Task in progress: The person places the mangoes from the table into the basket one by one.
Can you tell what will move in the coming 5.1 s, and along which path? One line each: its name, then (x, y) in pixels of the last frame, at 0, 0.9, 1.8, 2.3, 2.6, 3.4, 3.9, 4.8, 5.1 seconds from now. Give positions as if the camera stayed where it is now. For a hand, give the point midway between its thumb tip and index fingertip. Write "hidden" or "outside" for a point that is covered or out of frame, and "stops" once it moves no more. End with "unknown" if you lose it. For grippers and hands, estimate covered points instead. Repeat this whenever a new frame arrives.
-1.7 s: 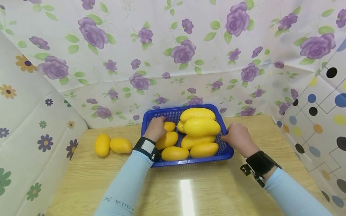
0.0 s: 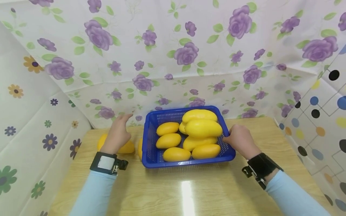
small orange-yellow mango: (125, 147) (125, 146) (126, 145) (126, 145) (127, 145) (129, 126) (151, 128) (165, 143) (165, 143)
left hand: (129, 123) (128, 141) (126, 142) (127, 143) (127, 144) (130, 125) (151, 127) (164, 145) (164, 144)

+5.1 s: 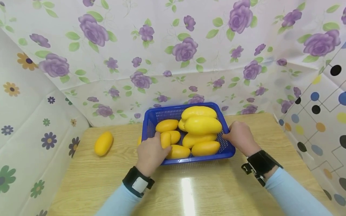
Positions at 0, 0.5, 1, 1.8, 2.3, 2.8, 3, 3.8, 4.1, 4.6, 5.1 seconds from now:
small orange-yellow mango: (104, 143) (104, 143) (104, 143) (104, 143) (104, 143) (104, 143) (104, 143) (105, 139) (107, 140) (110, 142) (115, 128)
left hand: (164, 142) (162, 143) (162, 144) (131, 121) (111, 121) (107, 129) (106, 131) (107, 134) (108, 135) (112, 138) (117, 124)

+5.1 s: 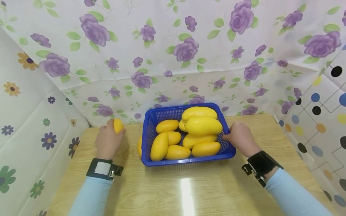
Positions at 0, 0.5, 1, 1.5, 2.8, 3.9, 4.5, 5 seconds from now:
small orange-yellow mango: (116, 128) (138, 112) (164, 113) (172, 121) (174, 125) stops
left hand: (118, 124) (139, 112) (163, 111) (171, 119) (172, 122) (131, 115) (139, 130) (143, 134)

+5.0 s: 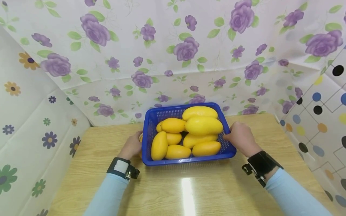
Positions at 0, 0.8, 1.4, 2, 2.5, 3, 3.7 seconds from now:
small orange-yellow mango: (140, 142) (137, 149) (128, 131) (157, 123) (182, 136) (185, 143) (186, 141)
left hand: (144, 134) (139, 139) (130, 124) (161, 119) (185, 137) (188, 143) (179, 136)

